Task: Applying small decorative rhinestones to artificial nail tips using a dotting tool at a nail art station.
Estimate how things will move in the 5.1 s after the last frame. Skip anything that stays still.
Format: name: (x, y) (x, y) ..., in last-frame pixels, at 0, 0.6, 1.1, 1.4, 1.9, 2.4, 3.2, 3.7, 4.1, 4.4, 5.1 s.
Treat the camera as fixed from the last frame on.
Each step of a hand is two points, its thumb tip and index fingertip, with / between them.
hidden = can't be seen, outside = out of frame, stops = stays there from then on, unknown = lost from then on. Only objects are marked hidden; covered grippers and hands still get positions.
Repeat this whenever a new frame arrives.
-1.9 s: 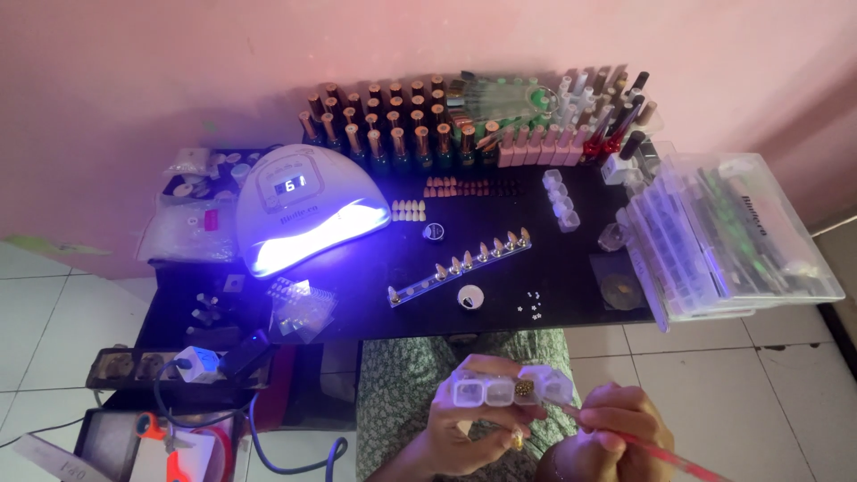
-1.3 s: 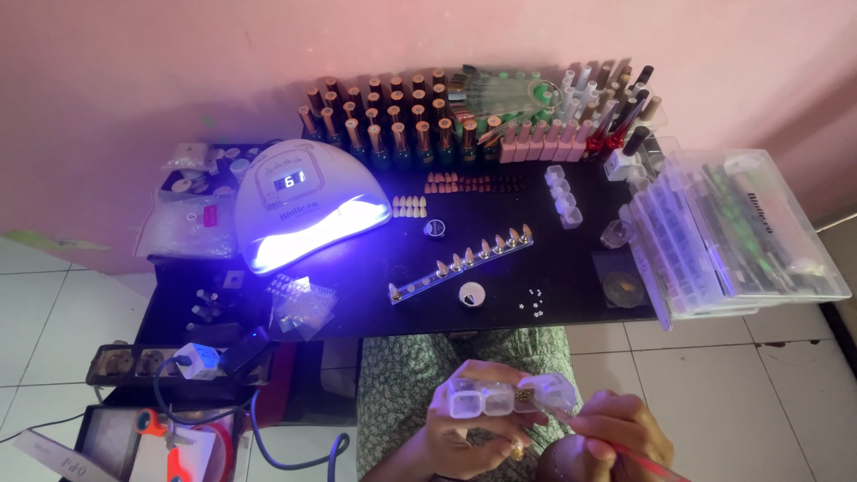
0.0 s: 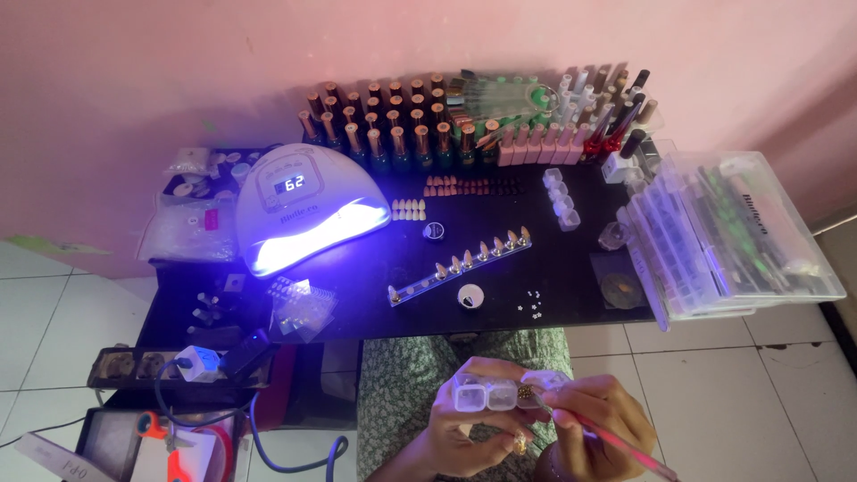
pink dotting tool: (609, 438) (609, 439) (608, 438) (607, 438) (611, 438) (634, 389) (621, 399) (627, 433) (628, 436) (629, 440) (631, 424)
clear four-compartment box with gold beads: (516, 395) (515, 394) (513, 394) (513, 393) (512, 393) (506, 376) stops
nail tip on gold stand: (520, 440) (520, 440) (519, 440) (518, 440) (517, 439) (515, 421) stops
left hand: (519, 435)/(531, 434) (517, 434)/(530, 433) (515, 435)/(527, 431) (518, 434)/(528, 433) (517, 437)/(529, 433) (514, 416)/(522, 413) stops
right hand: (556, 412)/(550, 396) (559, 410)/(552, 398) (557, 409)/(550, 396) (554, 408)/(549, 395) (557, 410)/(551, 395) (614, 387)/(588, 381) (603, 401)/(610, 387) (597, 433)/(568, 420) (593, 435)/(564, 421) (596, 436)/(563, 423) (593, 425)/(567, 413)

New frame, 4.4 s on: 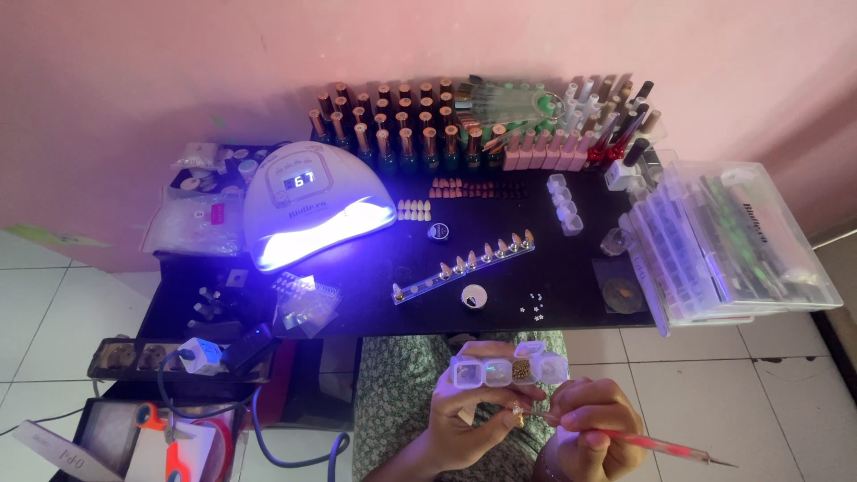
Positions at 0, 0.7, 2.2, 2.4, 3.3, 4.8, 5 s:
pink dotting tool: (632, 439) (634, 424) (616, 407) (617, 407) (584, 356) (591, 301) (588, 300)
clear four-compartment box with gold beads: (510, 371) (511, 371) (510, 366) (510, 365) (500, 354) (561, 268) (560, 266)
nail tip on gold stand: (518, 418) (520, 417) (521, 414) (521, 414) (503, 399) (488, 345) (487, 348)
left hand: (521, 412)/(527, 410) (521, 410)/(528, 409) (520, 412)/(522, 407) (520, 409)/(523, 407) (508, 394)/(514, 388) (483, 338)/(489, 336) (481, 340)/(489, 338)
right hand: (599, 435)/(566, 422) (596, 424)/(571, 412) (583, 403)/(559, 403) (583, 404)/(559, 402) (540, 367)/(545, 332) (567, 281)/(581, 276) (561, 283)/(576, 274)

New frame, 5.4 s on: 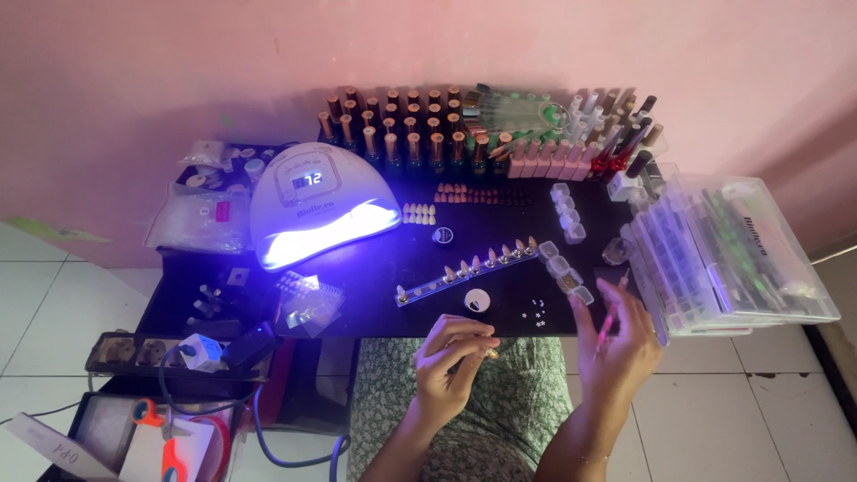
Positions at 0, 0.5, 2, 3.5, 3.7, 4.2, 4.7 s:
pink dotting tool: (611, 315) (613, 324) (628, 342) stops
nail tip on gold stand: (491, 353) (474, 346) (378, 266) stops
left hand: (486, 344)/(497, 342) (470, 337)/(485, 334) (345, 276)/(365, 252) (361, 273)/(377, 227) (390, 310)/(400, 258) (436, 325)/(428, 286) (435, 322)/(430, 290)
right hand: (578, 299)/(606, 285) (587, 300)/(605, 290) (618, 304)/(614, 297) stops

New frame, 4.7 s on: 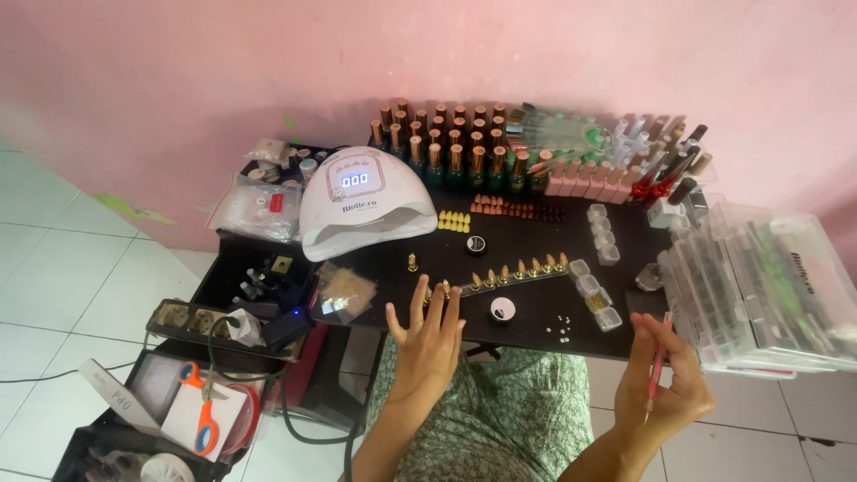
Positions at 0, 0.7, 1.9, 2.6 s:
left hand: (461, 323)/(459, 292) (404, 299)/(414, 291) (404, 243)/(400, 227) (434, 342)/(457, 325)

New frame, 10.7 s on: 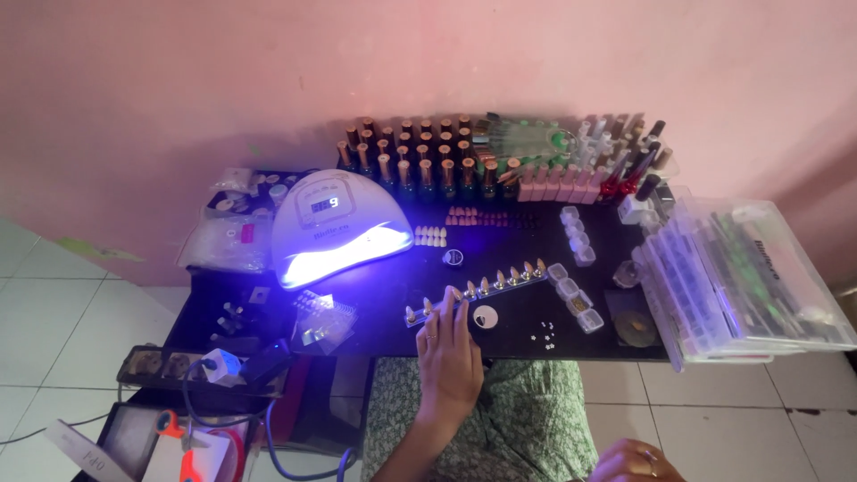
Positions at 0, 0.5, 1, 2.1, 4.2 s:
left hand: (470, 336)/(464, 301) (469, 340)/(459, 296) (469, 337)/(459, 301) (472, 336)/(459, 301) (424, 336)/(425, 328)
right hand: (665, 470)/(670, 464) (607, 450)/(646, 474) outside (619, 478)/outside unknown

